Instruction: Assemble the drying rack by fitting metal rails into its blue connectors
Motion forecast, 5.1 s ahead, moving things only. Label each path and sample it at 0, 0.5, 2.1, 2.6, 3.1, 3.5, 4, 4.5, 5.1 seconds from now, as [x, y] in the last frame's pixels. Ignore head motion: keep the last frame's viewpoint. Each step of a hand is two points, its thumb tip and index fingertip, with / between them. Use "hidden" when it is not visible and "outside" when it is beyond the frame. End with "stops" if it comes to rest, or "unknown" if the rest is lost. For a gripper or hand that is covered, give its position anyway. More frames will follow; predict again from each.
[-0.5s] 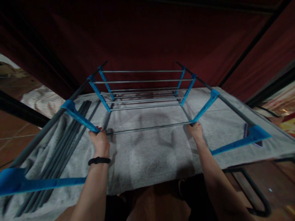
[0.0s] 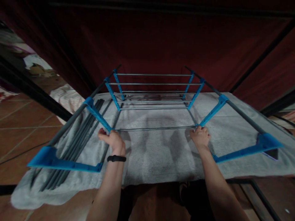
grey metal rail: hidden hidden hidden [154, 142] [154, 136] [150, 135] [160, 137] [163, 138] [158, 137]
left hand: [116, 129]/[108, 128] [146, 164]/[150, 162] unknown
right hand: [192, 130]/[197, 129] [171, 137]/[171, 136] [171, 135]/[169, 135] [177, 128]/[177, 127] [179, 125]/[179, 125] [174, 128]/[175, 128] [190, 133]/[192, 130] [206, 133]/[206, 131] [194, 132]/[195, 129]

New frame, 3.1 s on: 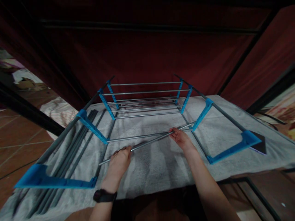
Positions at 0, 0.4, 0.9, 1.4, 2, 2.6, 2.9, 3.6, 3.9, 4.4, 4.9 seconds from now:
grey metal rail: [150, 142] [146, 142] [157, 143] [159, 144] [154, 143] [154, 142] [154, 142] [156, 141] [159, 139] [160, 138] [160, 135]
left hand: [129, 153]/[131, 151] [143, 145]/[146, 143] [145, 147]/[147, 147] [143, 148]/[145, 148] [145, 147]/[147, 148] [146, 145]/[147, 143] [146, 144]/[147, 144] [142, 144]/[143, 143] [139, 143]/[140, 142] [142, 142]/[142, 142] [127, 137]/[129, 136]
right hand: [173, 129]/[174, 129] [170, 133]/[170, 133] [185, 136]/[187, 134] [200, 135]/[200, 133] [189, 135]/[189, 132] [184, 135]/[184, 132] [183, 135]/[184, 132] [184, 135]/[185, 132] [186, 134]/[187, 131] [179, 134]/[180, 131] [181, 133]/[182, 130]

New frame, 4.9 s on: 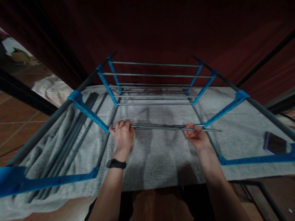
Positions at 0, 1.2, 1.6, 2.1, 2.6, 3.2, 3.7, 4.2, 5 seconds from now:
grey metal rail: [168, 128] [165, 128] [162, 128] [160, 127] [155, 125] [142, 124] [124, 122] [131, 123] [134, 123]
left hand: [131, 127]/[133, 126] [119, 124]/[119, 120] [114, 124]/[113, 123] [121, 122]/[121, 122] [138, 120]/[136, 122] [151, 125]/[151, 124] [152, 125]/[152, 122] [150, 125]/[151, 124] [156, 129]/[158, 127]
right hand: [191, 128]/[193, 125] [190, 129]/[191, 126] [197, 130]/[198, 126] [198, 130]/[199, 126] [193, 131]/[195, 127] [185, 130]/[186, 128] [175, 131]/[174, 129] [187, 132]/[188, 129] [187, 141]/[186, 140]

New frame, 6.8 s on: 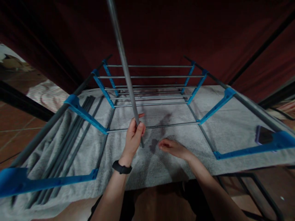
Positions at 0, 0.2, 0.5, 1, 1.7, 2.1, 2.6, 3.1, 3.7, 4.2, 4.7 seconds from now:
grey metal rail: [129, 81] [147, 83] [172, 85] [172, 122] [157, 131] [155, 131] [154, 132] [152, 133] [155, 133] stops

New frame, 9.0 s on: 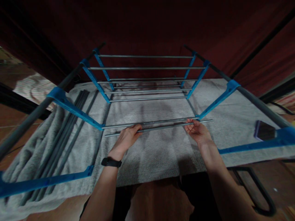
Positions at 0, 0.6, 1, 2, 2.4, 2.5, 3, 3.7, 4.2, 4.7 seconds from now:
left hand: [141, 133]/[143, 131] [141, 133]/[143, 130] [141, 132]/[142, 130] [140, 132]/[140, 131] [139, 132]/[140, 131] [139, 132]/[140, 132] [139, 134]/[138, 133] [140, 132]/[140, 132] [141, 134]/[142, 132] [132, 132]/[133, 131]
right hand: [191, 122]/[193, 120] [192, 122]/[193, 120] [192, 122]/[194, 120] [198, 123]/[200, 119] [202, 123]/[204, 120] [203, 123]/[204, 121] [211, 124]/[210, 121] [208, 123]/[210, 121] [203, 123]/[204, 120] [207, 123]/[208, 120]

